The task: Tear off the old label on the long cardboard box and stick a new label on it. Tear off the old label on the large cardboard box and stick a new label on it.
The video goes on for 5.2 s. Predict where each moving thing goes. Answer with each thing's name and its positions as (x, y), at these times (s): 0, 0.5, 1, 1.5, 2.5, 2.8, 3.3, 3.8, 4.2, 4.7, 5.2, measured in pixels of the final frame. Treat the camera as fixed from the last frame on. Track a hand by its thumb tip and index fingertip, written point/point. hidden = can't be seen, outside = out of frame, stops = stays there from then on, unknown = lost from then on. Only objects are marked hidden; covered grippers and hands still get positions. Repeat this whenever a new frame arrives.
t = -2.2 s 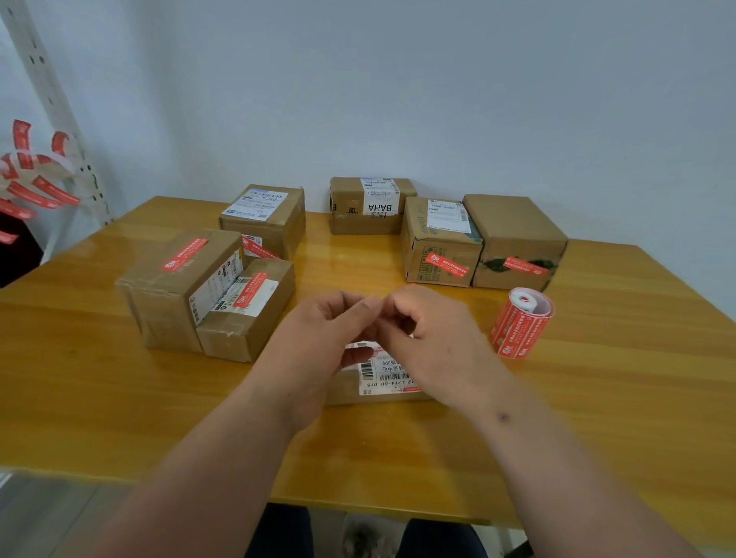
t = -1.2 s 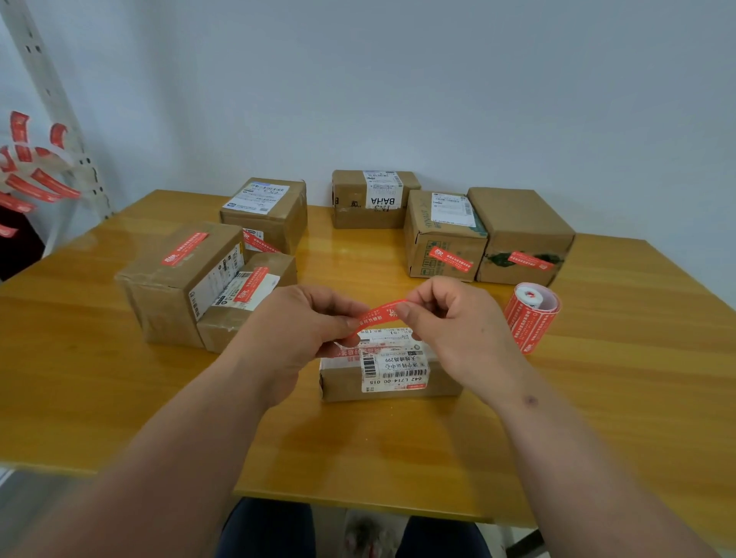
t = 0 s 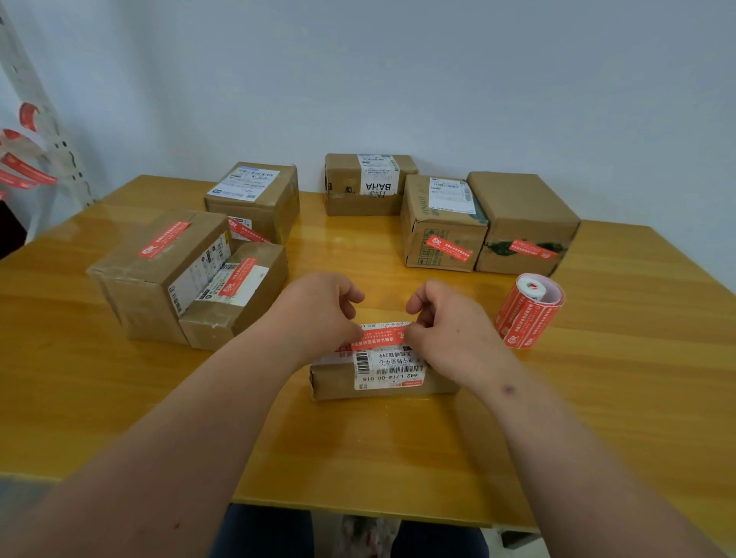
long narrow cardboard box: (384, 362) (384, 362) (384, 362) (384, 362) (383, 365) (378, 356) (293, 300) (281, 291) stops
large cardboard box with green print: (444, 222) (444, 222) (444, 222) (444, 222) (444, 222) (444, 222) (444, 222) (444, 222) (439, 218) (418, 255) (461, 296)
red label sticker: (377, 338) (378, 341) (381, 344) (386, 344) (382, 346) (379, 335) (295, 273) (296, 276) stops
old red label sticker: (449, 247) (449, 247) (449, 247) (449, 247) (449, 247) (449, 247) hidden hidden hidden hidden (490, 290)
left hand: (365, 330)/(366, 292) (367, 333)/(364, 291) (358, 339)/(354, 303) (375, 344)/(363, 330) (365, 347)/(363, 328) (335, 315)/(333, 283) (313, 275)/(308, 304) (355, 262)/(349, 245) (380, 257)/(374, 241) (392, 283)/(383, 222) (468, 380)/(420, 175)
right hand: (405, 325)/(405, 309) (400, 330)/(403, 313) (405, 331)/(405, 303) (408, 332)/(406, 318) (401, 332)/(402, 328) (391, 378)/(390, 320) (323, 312)/(309, 297) (393, 253)/(407, 215) (420, 223)/(421, 203) (401, 262)/(393, 255) (429, 199)/(429, 223)

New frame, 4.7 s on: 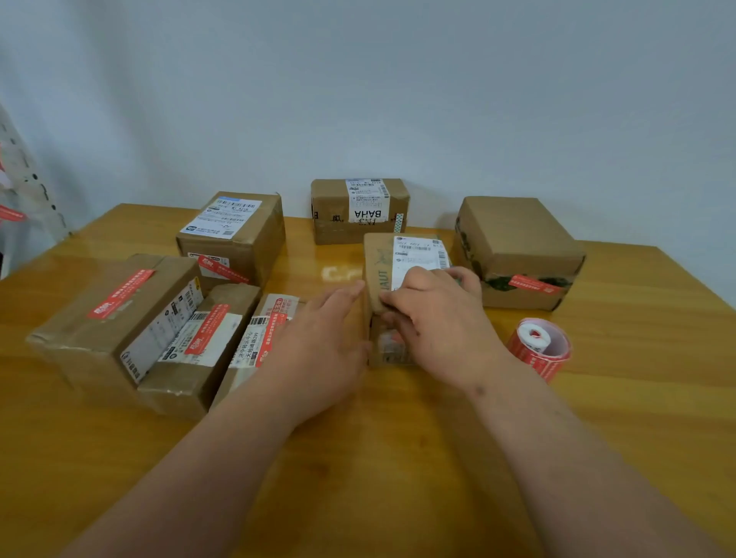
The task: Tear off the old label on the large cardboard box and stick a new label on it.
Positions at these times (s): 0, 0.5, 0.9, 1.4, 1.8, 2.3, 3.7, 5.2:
large cardboard box with green print: (408, 297) (454, 368) (414, 390) (409, 397) (410, 402) (405, 413) (403, 409) (409, 406)
old red label sticker: hidden (489, 387) (431, 352) (418, 337) (412, 347) (406, 360) (402, 346) (412, 334)
left hand: (376, 339)/(367, 269) (458, 511)/(396, 245) (408, 454)/(361, 263) (351, 365)/(371, 298) (389, 332)/(386, 295) (376, 314)/(358, 337) (362, 310)/(355, 335) (362, 306)/(358, 327)
right hand: (388, 311)/(379, 302) (409, 269)/(411, 292) (450, 282)/(420, 279) (453, 294)/(466, 314) (430, 334)/(427, 342) (400, 363)/(417, 392) (422, 344)/(451, 378) (427, 284)/(436, 310)

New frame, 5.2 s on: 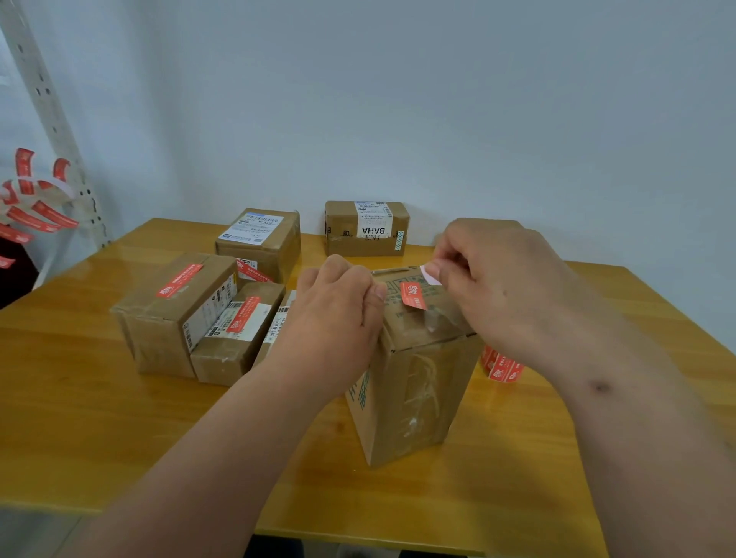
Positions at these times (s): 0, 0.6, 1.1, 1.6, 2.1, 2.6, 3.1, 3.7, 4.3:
old red label sticker: (416, 290) (407, 297) (419, 282) (441, 244) (480, 400) outside outside outside hidden
left hand: (380, 278)/(375, 296) (378, 280)/(375, 296) (379, 279)/(377, 295) (369, 266)/(375, 246) (487, 425)/(484, 376) outside/(429, 556) outside outside (368, 557)/(371, 557)
right hand: (427, 254)/(433, 273) (403, 284)/(417, 309) (423, 261)/(434, 270) (478, 222)/(463, 239) (456, 362)/(453, 369) outside outside outside outside

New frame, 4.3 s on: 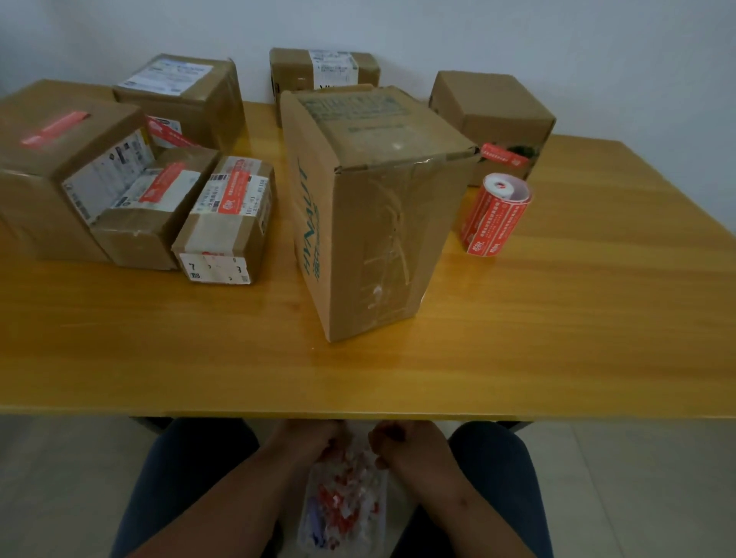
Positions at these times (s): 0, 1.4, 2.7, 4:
roll of red labels: (496, 215) (502, 210) (507, 202) (503, 202)
left hand: (338, 430)/(340, 429) (525, 278)/(518, 249) (509, 219)/(505, 204) (498, 211)/(507, 227)
right hand: (372, 432)/(371, 454) (514, 215)/(500, 183) (511, 227)/(519, 206) (504, 223)/(501, 222)

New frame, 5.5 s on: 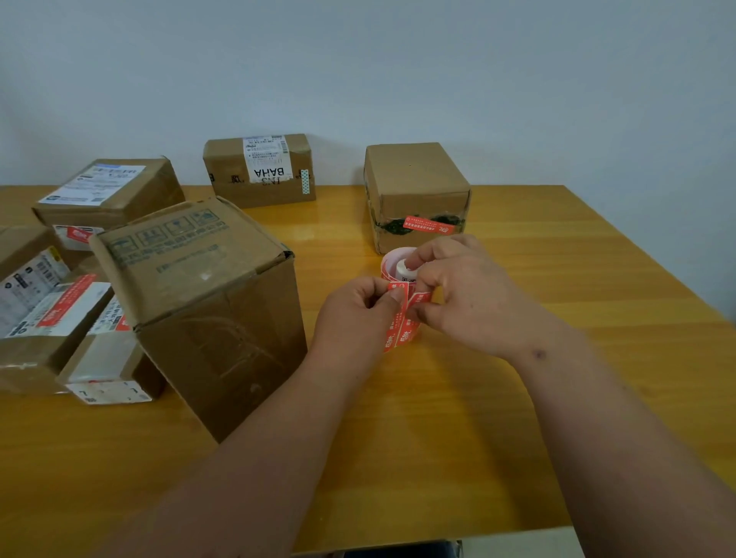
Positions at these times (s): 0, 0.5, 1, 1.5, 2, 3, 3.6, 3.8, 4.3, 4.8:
roll of red labels: (405, 288) (408, 289) (404, 283) (411, 290) (411, 283) (413, 292) (414, 292) (414, 293) (410, 294) (422, 291)
red label sticker with white backing: (397, 313) (403, 308) (391, 302) (407, 294) (399, 299) (399, 297) (399, 295) (398, 294) (385, 290) (392, 289)
left hand: (401, 285)/(409, 295) (408, 290)/(415, 299) (396, 285)/(406, 295) (405, 281)/(409, 269) (397, 291)/(401, 299) (399, 296)/(399, 300) (397, 296)/(398, 300) (395, 294)/(397, 298) (380, 289)/(387, 289) (390, 292)/(396, 292)
right hand: (411, 307)/(418, 306) (404, 314)/(398, 293) (394, 315)/(388, 298) (393, 319)/(387, 274) (394, 313)/(395, 310) (395, 320)/(399, 312) (398, 320)/(399, 315) (400, 321)/(402, 317) (407, 327)/(414, 328) (402, 319)/(406, 286)

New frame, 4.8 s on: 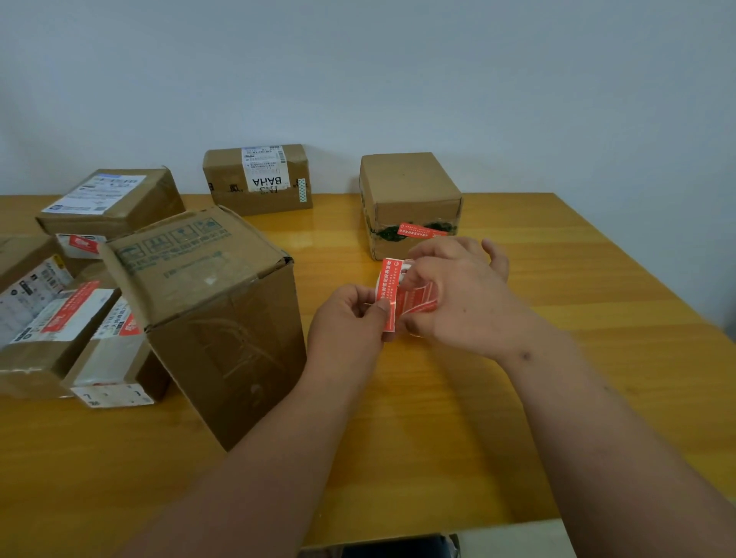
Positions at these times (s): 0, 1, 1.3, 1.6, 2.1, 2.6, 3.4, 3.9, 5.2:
roll of red labels: (416, 295) (388, 337) stops
red label sticker with white backing: (388, 293) (345, 376) (303, 405) (235, 470) (194, 522) (197, 473) (196, 469) (188, 482) (170, 537)
left hand: (385, 296)/(391, 296) (352, 372)/(365, 377) (263, 440)/(283, 466) (190, 530)/outside outside (163, 543)/(179, 519) (160, 550)/(175, 503) outside/(165, 509) (166, 546)/(124, 506)
right hand: (397, 322)/(401, 290) (345, 327)/(362, 353) (324, 334)/(326, 369) (259, 388)/(273, 422) (193, 434)/(205, 469) (180, 483)/(202, 481) (171, 487)/(199, 477) (170, 495)/(177, 500) (168, 536)/(181, 540)

